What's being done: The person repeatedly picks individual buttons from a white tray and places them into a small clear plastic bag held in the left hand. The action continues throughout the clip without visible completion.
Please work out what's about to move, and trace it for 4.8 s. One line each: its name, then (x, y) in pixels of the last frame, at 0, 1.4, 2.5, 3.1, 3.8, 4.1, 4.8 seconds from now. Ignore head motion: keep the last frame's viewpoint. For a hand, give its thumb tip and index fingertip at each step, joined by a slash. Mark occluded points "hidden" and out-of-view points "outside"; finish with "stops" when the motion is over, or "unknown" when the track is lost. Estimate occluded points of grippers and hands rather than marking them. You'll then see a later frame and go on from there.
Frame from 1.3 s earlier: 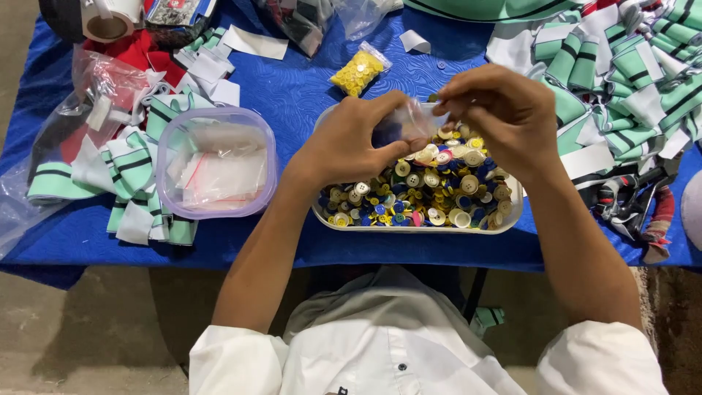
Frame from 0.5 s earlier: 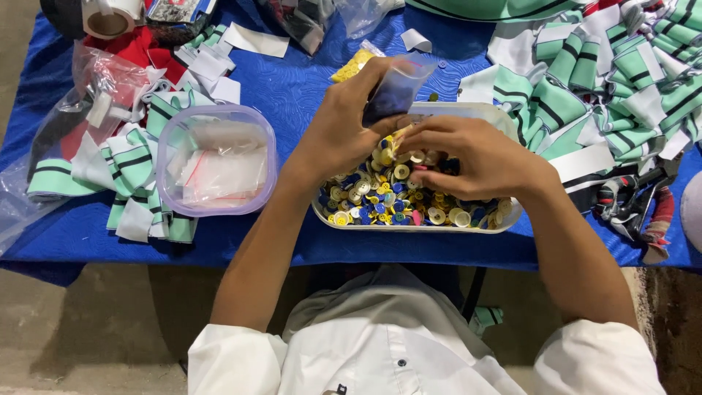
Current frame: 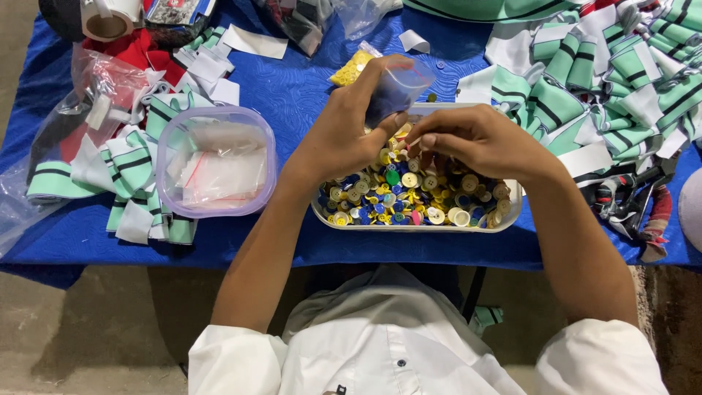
small clear plastic bag of blue buttons: (397, 92) (393, 110) (400, 131) (400, 131) (396, 111) stops
left hand: (407, 120)/(411, 65) (422, 126)/(401, 112) (424, 159)/(415, 128) (426, 156)/(419, 125) (421, 132)/(415, 110) stops
right hand: (423, 140)/(406, 142) (429, 126)/(420, 121) (433, 123)/(431, 117) (439, 118)/(435, 113) (419, 149)/(415, 138) (422, 155)/(412, 151) (429, 175)/(403, 159)

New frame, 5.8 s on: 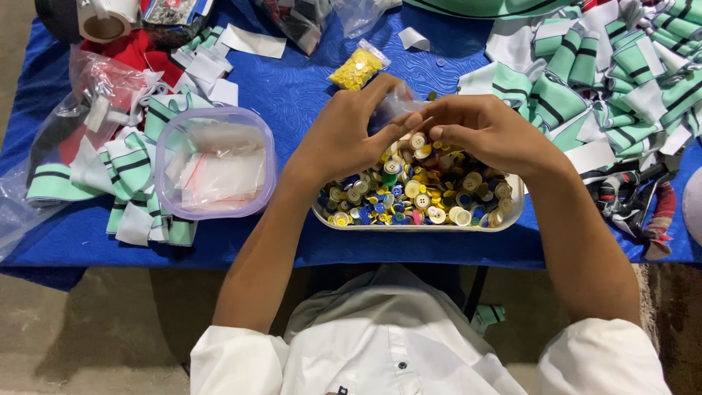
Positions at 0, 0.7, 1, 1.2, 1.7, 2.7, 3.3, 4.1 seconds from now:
small clear plastic bag of blue buttons: (393, 106) (392, 107) (391, 107) (393, 107) (392, 109) (396, 119) (400, 130) (404, 107)
left hand: (421, 122)/(412, 102) (419, 122)/(408, 106) (416, 121)/(407, 105) (417, 122)/(406, 106) (419, 124)/(405, 109) (417, 134)/(412, 108) (424, 154)/(422, 117) (412, 140)/(411, 85)
right hand: (428, 129)/(406, 113) (431, 143)/(410, 121) (429, 144)/(405, 127) (430, 145)/(406, 128) (425, 140)/(417, 126) (436, 131)/(423, 115) (432, 126)/(426, 111) (425, 152)/(410, 142)

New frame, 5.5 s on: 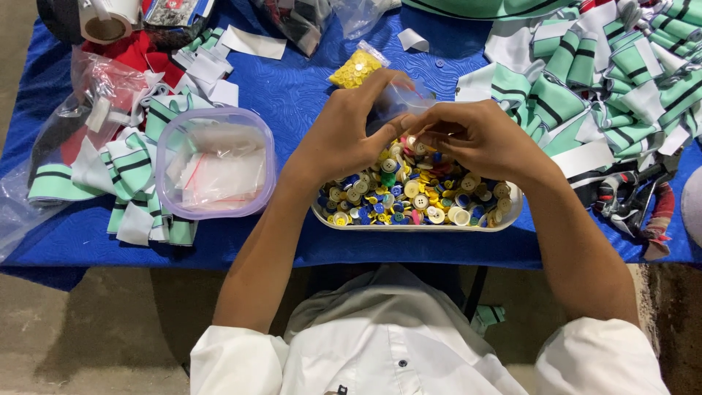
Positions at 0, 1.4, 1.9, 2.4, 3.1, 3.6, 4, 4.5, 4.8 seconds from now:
small clear plastic bag of blue buttons: (399, 100) (391, 88) (390, 89) stops
left hand: (414, 122)/(412, 90) (405, 104)/(401, 79) (406, 106)/(401, 80) (406, 108)/(402, 82) stops
right hand: (421, 144)/(407, 132) (420, 177)/(385, 157) (418, 179)/(383, 165) (415, 166)/(400, 157) (419, 145)/(412, 148) (423, 145)/(410, 139) (415, 168)/(407, 160) (425, 159)/(412, 144) (416, 155)/(408, 137)

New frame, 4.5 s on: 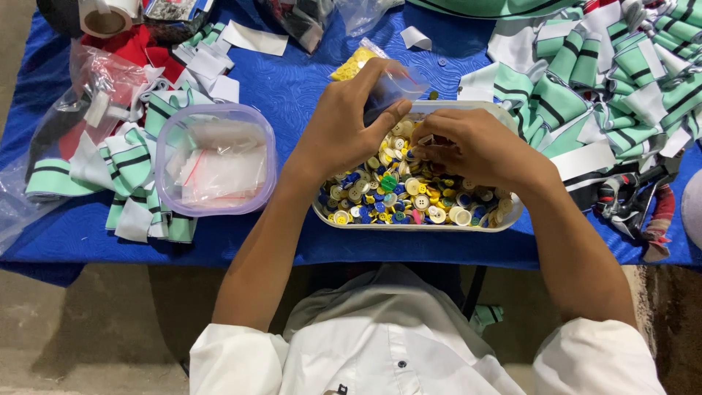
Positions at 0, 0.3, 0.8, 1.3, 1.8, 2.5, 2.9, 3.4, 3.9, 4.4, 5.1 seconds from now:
small clear plastic bag of blue buttons: (393, 91) (396, 91) (396, 92) (401, 99) (403, 119) (394, 107) (395, 107) (395, 108) (401, 111) stops
left hand: (410, 108)/(406, 81) (409, 110)/(408, 81) (412, 109)/(407, 81) (413, 118)/(411, 84) (424, 132)/(413, 120) (417, 118)/(408, 109) (420, 119)/(411, 108) (418, 118)/(416, 106) (421, 123)/(415, 109) (424, 142)/(409, 121) (428, 131)/(417, 120)
right hand: (428, 158)/(415, 142) (419, 153)/(411, 135) (432, 140)/(418, 131) (432, 145)/(418, 138) (441, 120)/(437, 106) (440, 160)/(416, 157) (421, 174)/(411, 164) (420, 157)/(419, 146) (431, 133)/(424, 124) (436, 123)/(433, 110) (442, 114)/(433, 102)

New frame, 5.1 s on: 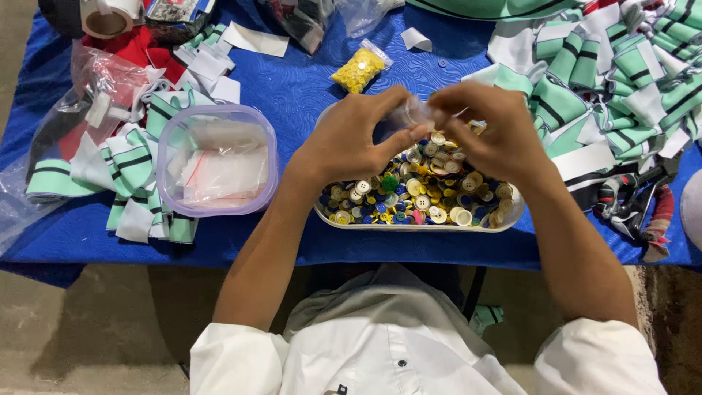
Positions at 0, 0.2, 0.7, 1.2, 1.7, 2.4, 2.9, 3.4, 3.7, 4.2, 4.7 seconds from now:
small clear plastic bag of blue buttons: (404, 116) (402, 114) (407, 103) (406, 97) (405, 95) (409, 97) (407, 111) stops
left hand: (428, 132)/(417, 121) (426, 133)/(416, 114) (411, 140)/(416, 91) (411, 133)/(417, 78) (407, 129)/(418, 73) (412, 127)/(420, 79) (424, 137)/(417, 91) (420, 133)/(417, 96) (417, 134)/(417, 97) (418, 135)/(418, 96) (419, 132)/(422, 93)
right hand: (442, 115)/(433, 103) (425, 145)/(418, 131) (418, 173)/(401, 156) (438, 136)/(417, 132) (432, 156)/(405, 151) (422, 155)/(409, 146) (434, 137)/(425, 124) (429, 164)/(410, 158) (431, 177)/(409, 163) (425, 156)/(409, 141) (437, 130)/(423, 124)

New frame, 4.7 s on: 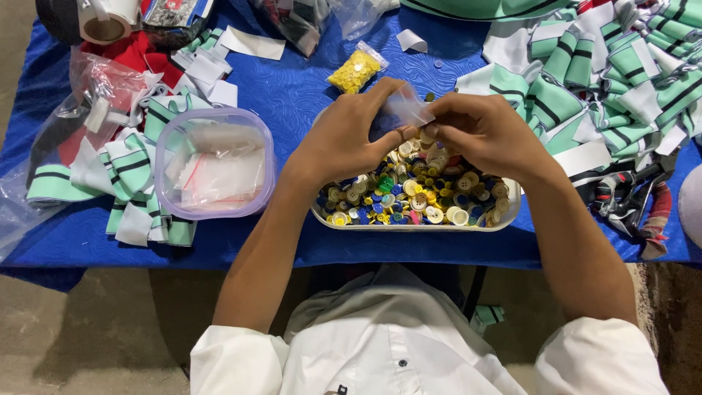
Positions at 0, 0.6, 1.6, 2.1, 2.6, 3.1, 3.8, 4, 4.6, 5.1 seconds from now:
left hand: (412, 133)/(414, 94) (415, 137)/(409, 98) (406, 137)/(408, 79) (398, 128)/(407, 76) (410, 130)/(413, 81) (418, 135)/(412, 81) (414, 123)/(406, 113) (419, 136)/(405, 124) (400, 141)/(415, 89) (402, 126)/(409, 73)
right hand: (431, 130)/(417, 124) (434, 118)/(423, 106) (415, 160)/(409, 150) (422, 159)/(408, 143) (431, 131)/(409, 123) (431, 138)/(413, 123) (437, 126)/(432, 112) (446, 117)/(443, 97) (465, 96)/(456, 82) (454, 94)/(443, 87)

